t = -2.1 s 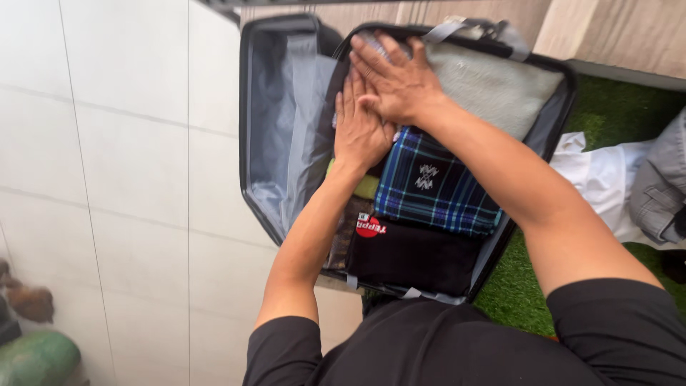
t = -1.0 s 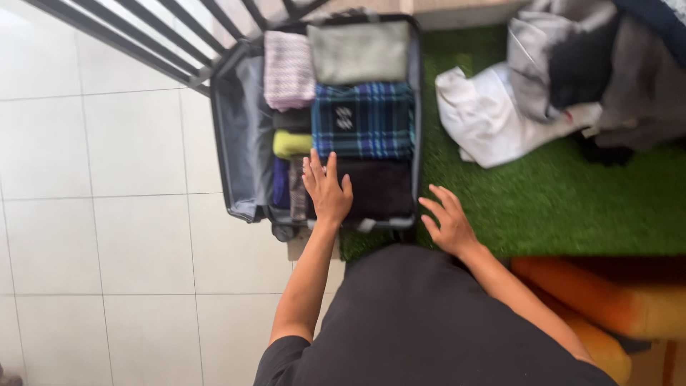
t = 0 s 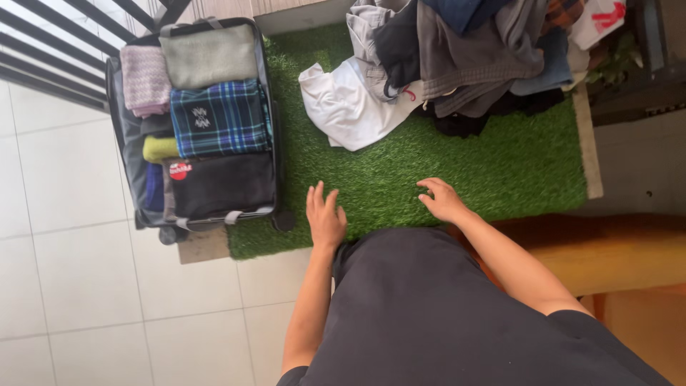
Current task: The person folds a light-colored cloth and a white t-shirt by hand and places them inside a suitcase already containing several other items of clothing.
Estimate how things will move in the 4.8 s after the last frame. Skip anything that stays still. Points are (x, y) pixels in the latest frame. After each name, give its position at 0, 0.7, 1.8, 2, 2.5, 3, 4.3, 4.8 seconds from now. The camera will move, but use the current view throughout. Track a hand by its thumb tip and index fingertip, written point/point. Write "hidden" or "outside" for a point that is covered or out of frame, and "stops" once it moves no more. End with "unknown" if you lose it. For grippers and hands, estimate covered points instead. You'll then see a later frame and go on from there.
white t-shirt: (348, 105) (348, 105) (374, 120) (380, 158) (386, 162) (393, 182) stops
left hand: (338, 208)/(335, 191) (361, 234)/(348, 219) (382, 217)/(346, 194) (398, 189)/(361, 158) (389, 198)/(392, 183) (374, 195)/(381, 185) (459, 218)/(451, 175) (430, 198)/(434, 185)
right hand: (421, 197)/(419, 184) (412, 138)/(394, 114) (405, 126)/(402, 124) (411, 210)/(408, 210) (409, 187)/(407, 184) (416, 194)/(428, 159) (453, 166)/(444, 157) (433, 177)/(443, 152)

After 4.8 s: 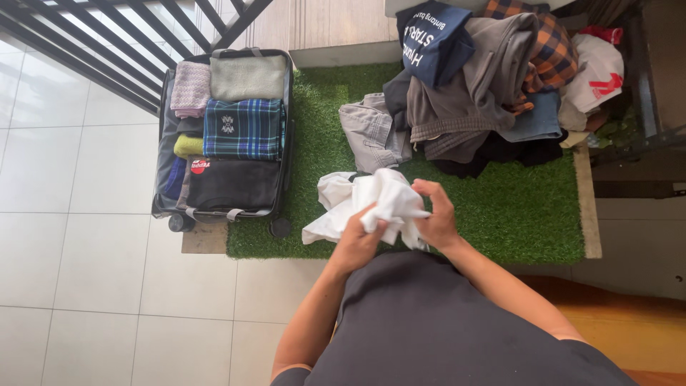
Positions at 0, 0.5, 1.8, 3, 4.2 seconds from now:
white t-shirt: (370, 206) (390, 201) (350, 192) (423, 164) (414, 175)
left hand: (386, 220)/(393, 211) (328, 195)/(329, 188) (188, 198)/(189, 159) (340, 223)/(317, 211) (317, 204)/(337, 200)
right hand: (404, 207)/(414, 185) (461, 187)/(457, 178) (471, 219)/(456, 207) (471, 244)/(473, 243) (439, 259)/(433, 256)

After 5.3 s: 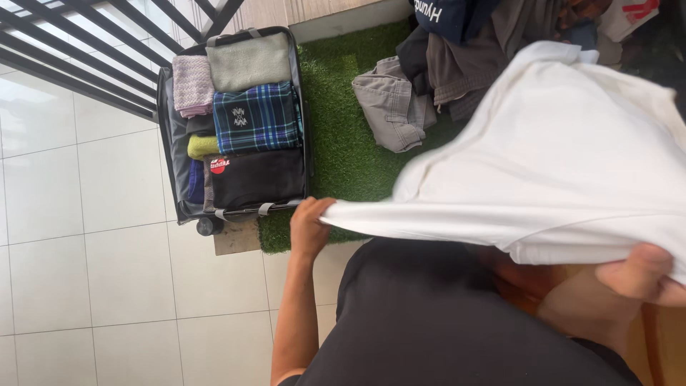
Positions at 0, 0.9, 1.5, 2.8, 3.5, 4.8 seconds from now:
white t-shirt: (541, 172) (440, 180) (432, 181) (423, 190) (471, 142) (430, 186)
left hand: (335, 216)/(339, 205) (346, 209)/(360, 170) (383, 130)/(387, 121) (293, 186)/(305, 180) (271, 209)/(279, 188) (326, 248)/(326, 246)
right hand: (637, 245)/outside (515, 162)/(544, 155) (474, 136)/(501, 133) (548, 198)/(535, 195) (666, 169)/(623, 139) (538, 268)/(537, 263)

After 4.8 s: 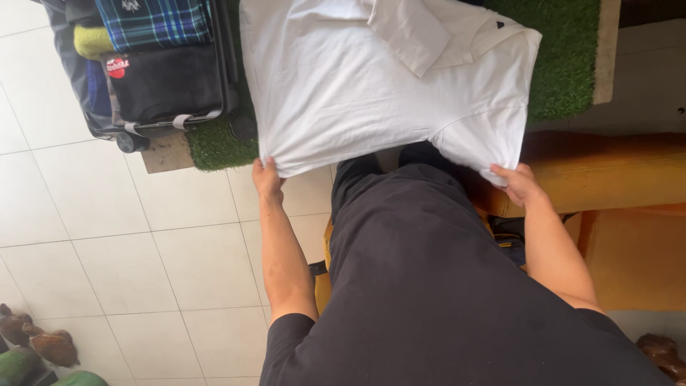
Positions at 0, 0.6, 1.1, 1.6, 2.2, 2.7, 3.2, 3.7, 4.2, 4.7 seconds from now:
white t-shirt: (381, 80) (377, 82) (370, 60) (360, 56) (367, 60) (370, 60) (371, 70) (369, 85) (370, 73) (359, 66)
left hand: (270, 158)/(272, 156) (269, 156)/(260, 153) (251, 123)/(253, 115) (250, 108)/(252, 103) (269, 126)/(249, 123) (267, 126)/(268, 131) (266, 137)/(262, 139) (276, 160)/(267, 165) (330, 104)/(326, 104) (403, 81)/(401, 80)
right hand: (492, 166)/(493, 163) (508, 152)/(504, 143) (525, 53)/(512, 52) (510, 14)/(501, 20) (519, 63)/(526, 57) (521, 81)/(515, 84) (530, 88)/(525, 93) (527, 114)/(535, 116) (463, 55)/(461, 51) (438, 103)/(453, 73)

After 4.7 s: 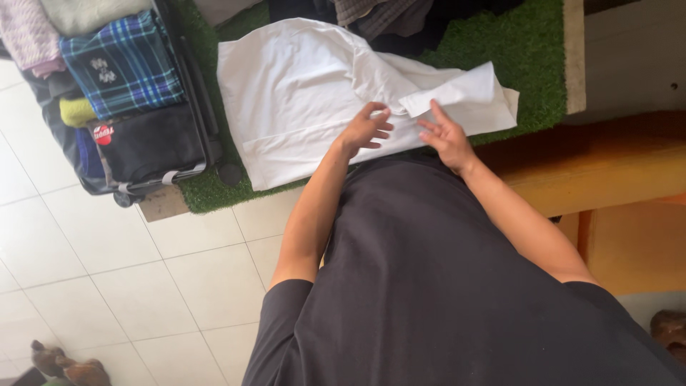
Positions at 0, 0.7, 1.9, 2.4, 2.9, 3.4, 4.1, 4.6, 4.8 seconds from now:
white t-shirt: (343, 102) (338, 109) (347, 108) (352, 100) (357, 101) (357, 98) (356, 93) stops
left hand: (387, 113)/(385, 109) (398, 122)/(408, 117) (417, 144)/(414, 129) (430, 133)/(427, 103) (382, 96)/(355, 76) (395, 42)/(395, 47) (383, 47)/(385, 45) (380, 55)/(386, 47) (351, 77)/(353, 66)
right hand: (424, 131)/(435, 99) (464, 108)/(474, 95) (479, 133)/(478, 137) (459, 127)/(460, 98) (458, 107)/(458, 91) (411, 86)/(394, 90) (455, 7)/outside outside outside

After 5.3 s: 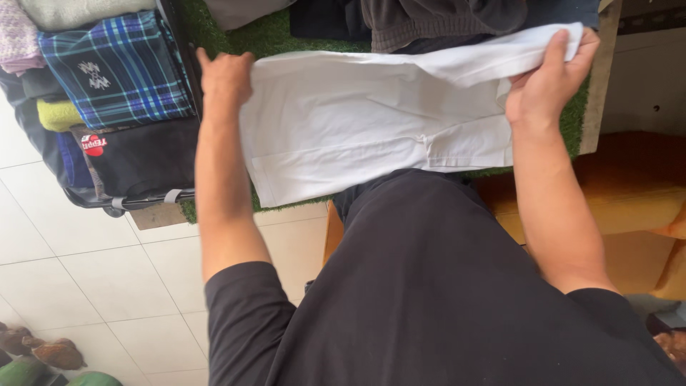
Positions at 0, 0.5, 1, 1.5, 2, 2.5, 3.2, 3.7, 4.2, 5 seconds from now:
white t-shirt: (375, 118) (377, 127) (388, 136) (391, 132) (400, 124) (406, 127) (388, 110) (388, 122) (391, 125) (379, 126)
left hand: (237, 79)/(246, 63) (223, 96)/(224, 91) (244, 137)/(243, 131) (403, 173)/(413, 146) (477, 128)/(475, 90) (496, 140)/(500, 117) (348, 107)/(344, 83) (295, 94)/(293, 90) (250, 101)/(252, 98) (428, 158)/(435, 133)
right hand: (564, 36)/(567, 32) (576, 42)/(579, 23) (551, 106)/(550, 95) (481, 131)/(481, 124) (486, 103)/(489, 80) (533, 76)/(500, 105) (499, 109)/(507, 95) (492, 124)/(506, 110) (483, 154)/(503, 131) (489, 143)/(497, 128)

